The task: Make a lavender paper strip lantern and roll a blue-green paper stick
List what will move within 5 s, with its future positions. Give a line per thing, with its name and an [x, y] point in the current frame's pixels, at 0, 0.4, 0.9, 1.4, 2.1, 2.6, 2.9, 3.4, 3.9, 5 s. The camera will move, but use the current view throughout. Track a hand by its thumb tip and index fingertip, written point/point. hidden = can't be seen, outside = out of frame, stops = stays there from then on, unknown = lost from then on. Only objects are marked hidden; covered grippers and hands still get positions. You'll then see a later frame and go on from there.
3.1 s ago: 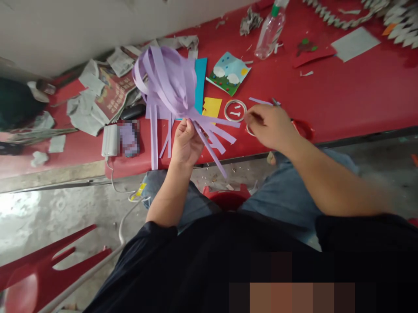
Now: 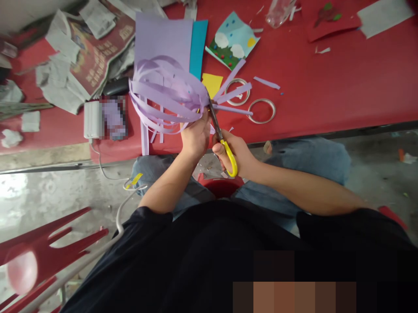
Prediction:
lavender paper strip lantern: [168, 94] [158, 74] [202, 38] [199, 42] [213, 39] [191, 44] [192, 48] [189, 49] [190, 62] [195, 87]
scissors with yellow and red handles: [221, 139] [251, 108] [300, 98] [305, 103] stops
left hand: [203, 103]/[204, 106] [199, 98]/[198, 102] [206, 95]/[205, 101] [210, 101]/[212, 111] [217, 112]/[221, 109] [210, 114]/[221, 110] [210, 113]/[220, 109] [211, 111]/[223, 116] [202, 106]/[216, 108] [197, 109]/[208, 111]
right hand: [211, 144]/[216, 148] [239, 116]/[246, 117] [295, 106]/[311, 94] [212, 150]/[209, 149] [210, 149]/[214, 152] [217, 150]/[217, 150] [220, 149]/[216, 151] [217, 154]/[217, 154] [214, 158]/[215, 155] [214, 163]/[216, 162]

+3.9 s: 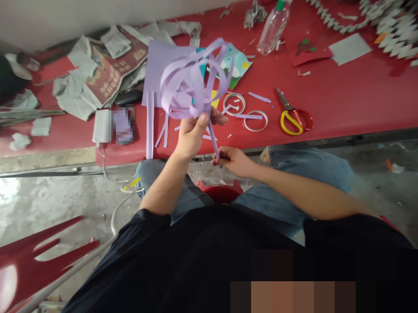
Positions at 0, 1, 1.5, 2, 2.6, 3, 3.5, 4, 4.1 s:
lavender paper strip lantern: [196, 80] [200, 99] [197, 88] [203, 69] [199, 59] [185, 93] [182, 98] [188, 95] [188, 94]
left hand: [206, 113]/[217, 115] [201, 116]/[209, 118] [204, 114]/[215, 113] [214, 115]/[222, 120] [207, 112]/[208, 106] [205, 114]/[187, 90] [195, 107]/[185, 105] [205, 115]/[188, 102] [206, 117]/[189, 104]
right hand: [214, 160]/[215, 159] [214, 167]/[216, 165] [214, 164]/[215, 163] [216, 157]/[218, 155] [211, 153]/[217, 152] [211, 164]/[217, 162] [217, 175]/[222, 172] [216, 166]/[219, 166] [217, 164]/[220, 165]

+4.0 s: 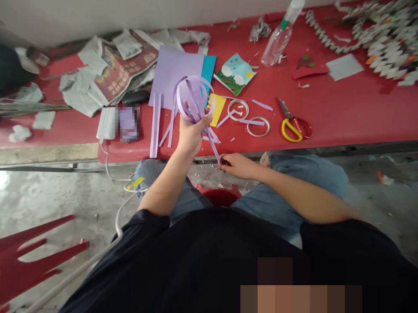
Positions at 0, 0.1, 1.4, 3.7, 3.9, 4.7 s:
lavender paper strip lantern: [194, 98] [194, 98] [166, 32] stops
pair of thin lavender paper strips: [170, 128] [170, 128] [170, 128] [176, 110] [177, 109] [142, 89]
left hand: [213, 117]/[197, 104] [214, 120]/[198, 106] [120, 102]/[122, 103] [173, 128]/[172, 121] [173, 128]/[171, 122] [150, 118]/[148, 115]

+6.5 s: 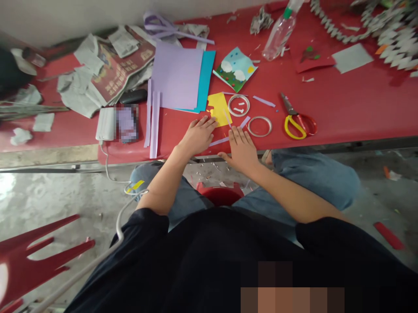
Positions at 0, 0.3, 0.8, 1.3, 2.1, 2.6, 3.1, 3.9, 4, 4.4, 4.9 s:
blue-green paper sheet: [206, 80] [206, 80] [206, 80] [206, 79] [205, 78] [205, 72] [212, 73] [227, 76] [237, 75] [225, 104] [233, 103]
lavender paper offcut strip: [220, 141] [212, 149] [201, 148] hidden hidden hidden hidden hidden hidden hidden hidden
lavender paper offcut strip: [244, 123] [233, 129] [216, 137] hidden hidden hidden hidden hidden hidden hidden hidden
left hand: [211, 135]/[219, 123] [205, 128]/[216, 119] [197, 106]/[188, 94] [198, 108]/[186, 98] [199, 113]/[194, 94] [196, 99]/[197, 101] unknown
right hand: [220, 150]/[230, 130] [217, 162]/[219, 140] [219, 172]/[210, 158] [216, 177]/[211, 168] [204, 96]/[204, 93] [207, 88]/[207, 89] [227, 108]/[231, 111] [260, 97]/[268, 65] [260, 106]/[272, 75] [219, 131]/[214, 126] [218, 130]/[213, 127]

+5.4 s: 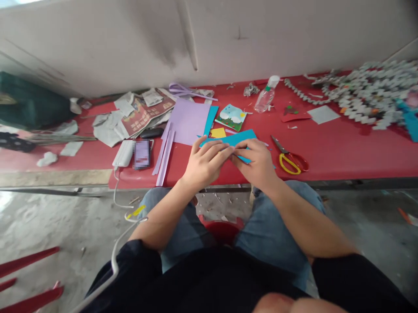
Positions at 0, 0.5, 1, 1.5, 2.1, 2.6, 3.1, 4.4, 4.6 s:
blue-green paper sheet: [234, 143] [238, 146] [247, 146] [247, 149] [248, 152] [246, 152] [247, 152] [251, 153] [251, 155]
left hand: [224, 158]/[236, 151] [223, 161]/[236, 155] [228, 157]/[240, 148] [230, 159]/[235, 155] [224, 157]/[227, 153] [223, 155]/[226, 153] [222, 153]/[223, 153] [225, 151]/[226, 153] [223, 155]/[226, 157]
right hand: [230, 154]/[230, 155] [232, 159]/[229, 160] [238, 157]/[235, 159] [238, 159]/[234, 162] [229, 158]/[227, 160] stops

